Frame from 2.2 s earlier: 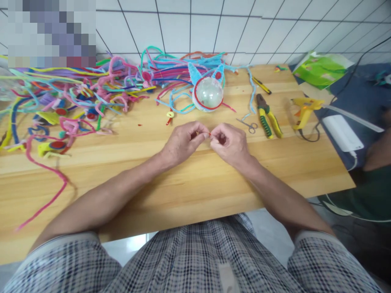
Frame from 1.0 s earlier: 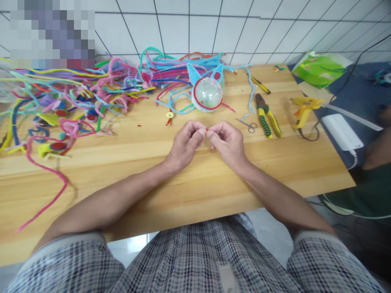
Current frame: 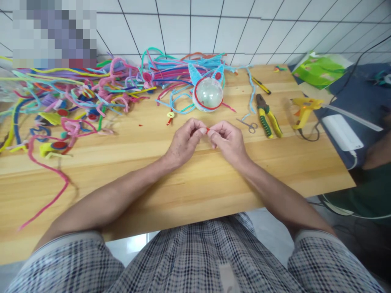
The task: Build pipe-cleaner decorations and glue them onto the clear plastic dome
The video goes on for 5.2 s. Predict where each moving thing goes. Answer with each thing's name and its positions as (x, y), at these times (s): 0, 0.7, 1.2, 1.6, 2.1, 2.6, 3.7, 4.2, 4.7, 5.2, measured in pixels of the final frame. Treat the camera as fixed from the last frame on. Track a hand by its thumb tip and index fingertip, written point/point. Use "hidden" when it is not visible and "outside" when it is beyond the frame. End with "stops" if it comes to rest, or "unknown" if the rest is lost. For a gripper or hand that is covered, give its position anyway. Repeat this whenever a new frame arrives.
right hand: (203, 130)/(209, 135) (204, 131)/(210, 136) (204, 127)/(208, 134) (209, 131)/(210, 135) (206, 127)/(207, 132) (206, 130)/(208, 132) (205, 133)/(206, 129) (205, 132)/(206, 134) (205, 132)/(210, 126) (208, 128)/(211, 128)

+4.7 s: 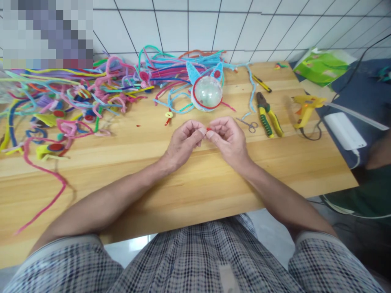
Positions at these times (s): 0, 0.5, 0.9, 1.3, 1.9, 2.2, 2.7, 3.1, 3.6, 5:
left hand: (210, 128)/(202, 134) (210, 129)/(203, 135) (209, 129)/(202, 134) (211, 132)/(205, 137) (212, 134)/(205, 136) (211, 137)/(205, 137) (214, 137)/(209, 134) (215, 138)/(205, 140) (205, 138)/(200, 144) (204, 135)/(201, 136)
right hand: (203, 132)/(209, 126) (206, 129)/(210, 128) (205, 130)/(209, 129) (206, 132)/(209, 132) (211, 135)/(208, 135) (212, 136)/(207, 138) (208, 132)/(211, 131) (208, 137)/(208, 137) (208, 140)/(202, 136) (204, 138)/(203, 129)

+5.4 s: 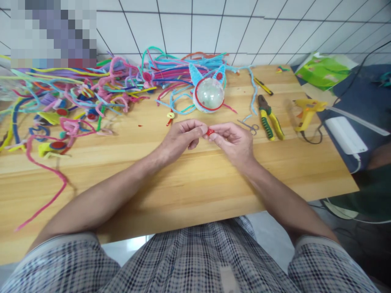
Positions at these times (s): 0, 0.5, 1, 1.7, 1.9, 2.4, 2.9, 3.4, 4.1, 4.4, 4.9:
small red pipe-cleaner coil: (210, 132) (210, 131) (209, 132) (211, 131) (211, 131) (208, 133) (209, 134) (205, 134) (206, 132) (207, 133) (211, 140)
left hand: (214, 131)/(205, 135) (213, 134)/(207, 136) (209, 136)/(204, 140) (215, 135)/(206, 133) (215, 135)/(205, 133) (212, 136)/(205, 135) (213, 137)/(206, 138) (205, 135)/(201, 136) (206, 135)/(202, 135) (208, 135)/(202, 135) (213, 142)/(208, 141)
right hand: (207, 136)/(207, 131) (207, 134)/(206, 130) (207, 135)/(205, 130) (207, 134)/(206, 129) (207, 134)/(205, 131) (208, 133)/(208, 130) (212, 135)/(208, 135) (235, 125)/(237, 126) unknown

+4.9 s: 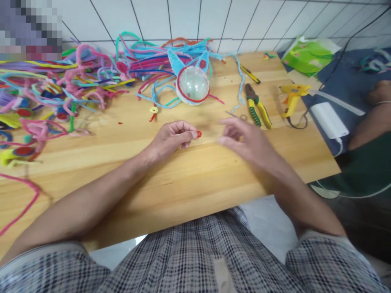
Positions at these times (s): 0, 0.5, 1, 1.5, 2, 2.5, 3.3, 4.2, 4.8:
small red pipe-cleaner coil: (199, 133) (198, 133) (194, 129) (207, 149) (194, 126) (195, 131) (194, 127) (196, 130) (196, 130)
yellow hot glue gun: (294, 94) (294, 94) (294, 94) (294, 94) (294, 94) (295, 93) (232, 112) (226, 121) (226, 122)
left hand: (200, 135)/(196, 135) (200, 135)/(195, 136) (195, 131)/(190, 131) (209, 153)/(202, 148) (198, 131)/(190, 128) (196, 133)/(192, 134) (195, 128)/(192, 131) (196, 130)/(193, 133) (195, 131)/(194, 134)
right hand: (221, 139)/(218, 129) (224, 142)/(223, 150) (310, 130)/(304, 128) (242, 152)/(244, 123) (243, 141)/(246, 149) (282, 104)/(287, 100) (226, 125)/(225, 126) (220, 133)/(225, 137) (220, 134)/(227, 137)

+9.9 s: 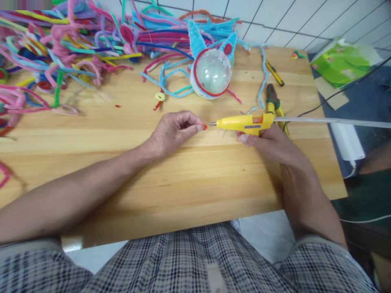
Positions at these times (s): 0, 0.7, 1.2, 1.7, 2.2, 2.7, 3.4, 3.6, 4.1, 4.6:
small red pipe-cleaner coil: (204, 127) (205, 128) (205, 128) (204, 128) (204, 127) (205, 127) (200, 118) (203, 120) (213, 144) (200, 117)
yellow hot glue gun: (247, 124) (245, 125) (246, 126) (246, 125) (248, 124) (246, 124) (256, 120) (256, 116) (251, 120) (256, 130)
left hand: (204, 128)/(200, 131) (204, 129)/(201, 131) (203, 129)/(201, 131) (204, 129)/(201, 132) (205, 129)/(201, 130) (203, 129)/(201, 131) (204, 117)/(197, 122) (204, 125)/(199, 126) (203, 147)/(209, 153) (206, 117)/(196, 123)
right hand: (235, 140)/(241, 140) (233, 140)/(239, 141) (234, 140)/(240, 141) (234, 138)/(240, 141) (236, 139)/(243, 141) (235, 139)/(241, 140) (237, 132)/(244, 134) (238, 128)/(244, 132) (238, 130)/(238, 127) (242, 137)/(242, 133)

